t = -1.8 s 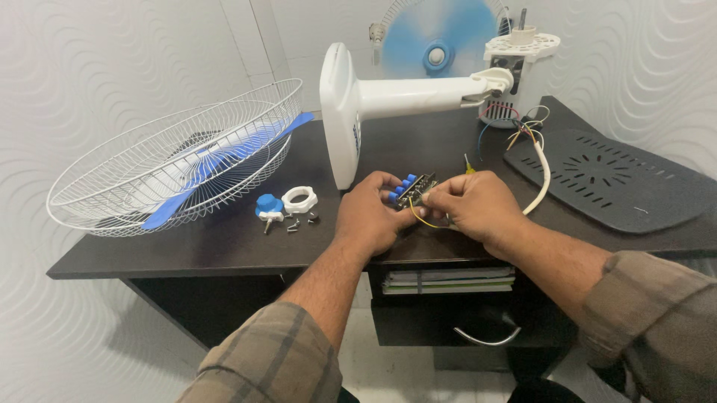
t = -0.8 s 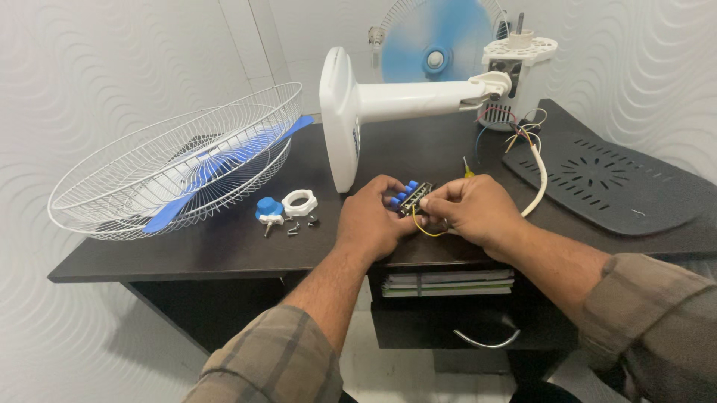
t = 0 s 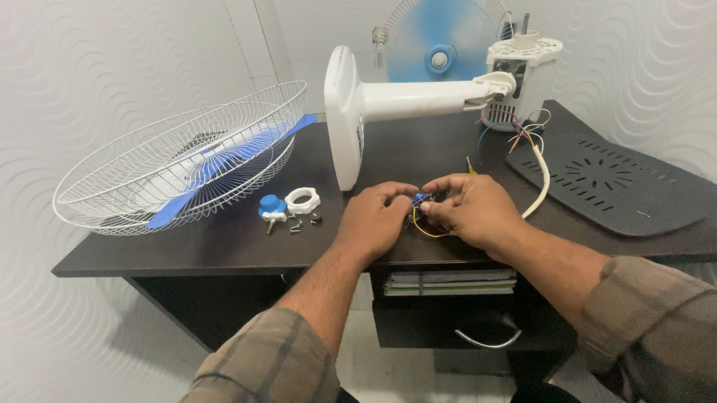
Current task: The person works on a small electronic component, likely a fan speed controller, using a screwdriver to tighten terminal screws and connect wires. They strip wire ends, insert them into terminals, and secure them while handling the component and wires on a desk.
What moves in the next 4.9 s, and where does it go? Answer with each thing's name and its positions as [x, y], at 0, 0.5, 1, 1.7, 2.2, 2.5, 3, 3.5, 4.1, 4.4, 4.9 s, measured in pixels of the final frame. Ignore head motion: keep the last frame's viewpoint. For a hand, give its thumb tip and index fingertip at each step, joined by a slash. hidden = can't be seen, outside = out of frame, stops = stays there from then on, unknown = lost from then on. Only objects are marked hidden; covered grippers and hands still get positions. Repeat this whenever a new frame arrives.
left hand: [408, 197]/[415, 189] [418, 195]/[417, 200] [420, 213]/[418, 200] [420, 209]/[420, 197] [419, 209]/[419, 204] [415, 200]/[417, 199] [422, 201]/[421, 209] [415, 197]/[421, 216] [419, 200]/[418, 206] stops
right hand: [424, 209]/[423, 197] [431, 209]/[424, 193] [432, 206]/[429, 190] [435, 207]/[436, 190] [434, 209]/[435, 194] stops

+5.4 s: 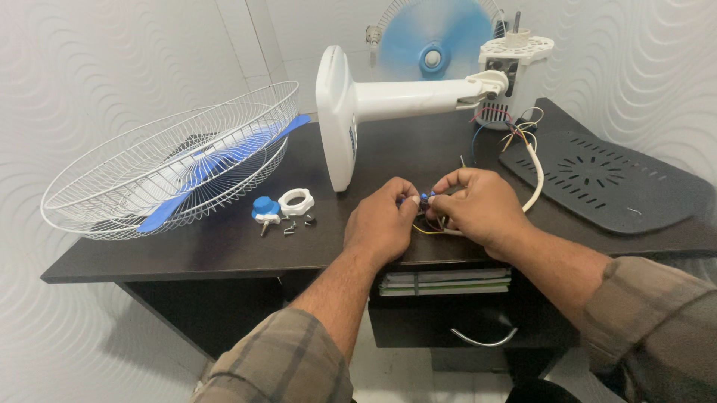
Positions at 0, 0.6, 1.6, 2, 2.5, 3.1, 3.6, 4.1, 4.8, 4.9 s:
black speed switch with blue buttons: [423, 203] [426, 202] [417, 200] [423, 200] [416, 201] [411, 197] [411, 197] [408, 200] [427, 198] [427, 199]
white cable with coloured wires: [540, 181] [550, 183] [549, 183] [558, 184] [548, 185] [541, 185] stops
left hand: [416, 200]/[413, 202] [409, 202]/[410, 194] [420, 207]/[419, 201] [416, 203]/[415, 199] [414, 205]/[410, 204] [414, 203]/[408, 202] [413, 204]/[408, 202] [413, 209]/[403, 194] [430, 188]/[426, 191] [426, 188]/[423, 193]
right hand: [433, 202]/[436, 196] [448, 187]/[456, 178] [437, 206]/[445, 206] [454, 199]/[462, 205] [441, 211]/[435, 202] [430, 200]/[436, 198] [435, 196]/[431, 197] stops

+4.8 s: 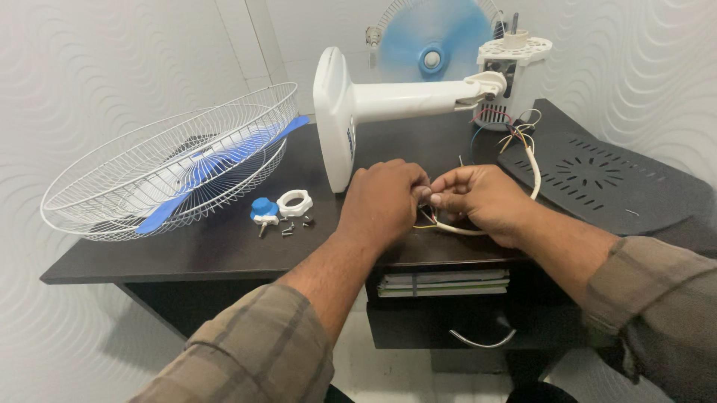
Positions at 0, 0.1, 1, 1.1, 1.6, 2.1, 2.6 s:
left hand: [426, 188]/[422, 190] [422, 188]/[418, 192] [421, 195]/[420, 178] [424, 194]/[421, 192] [414, 185]/[410, 195] [414, 205]/[405, 195] [411, 208]/[392, 191]

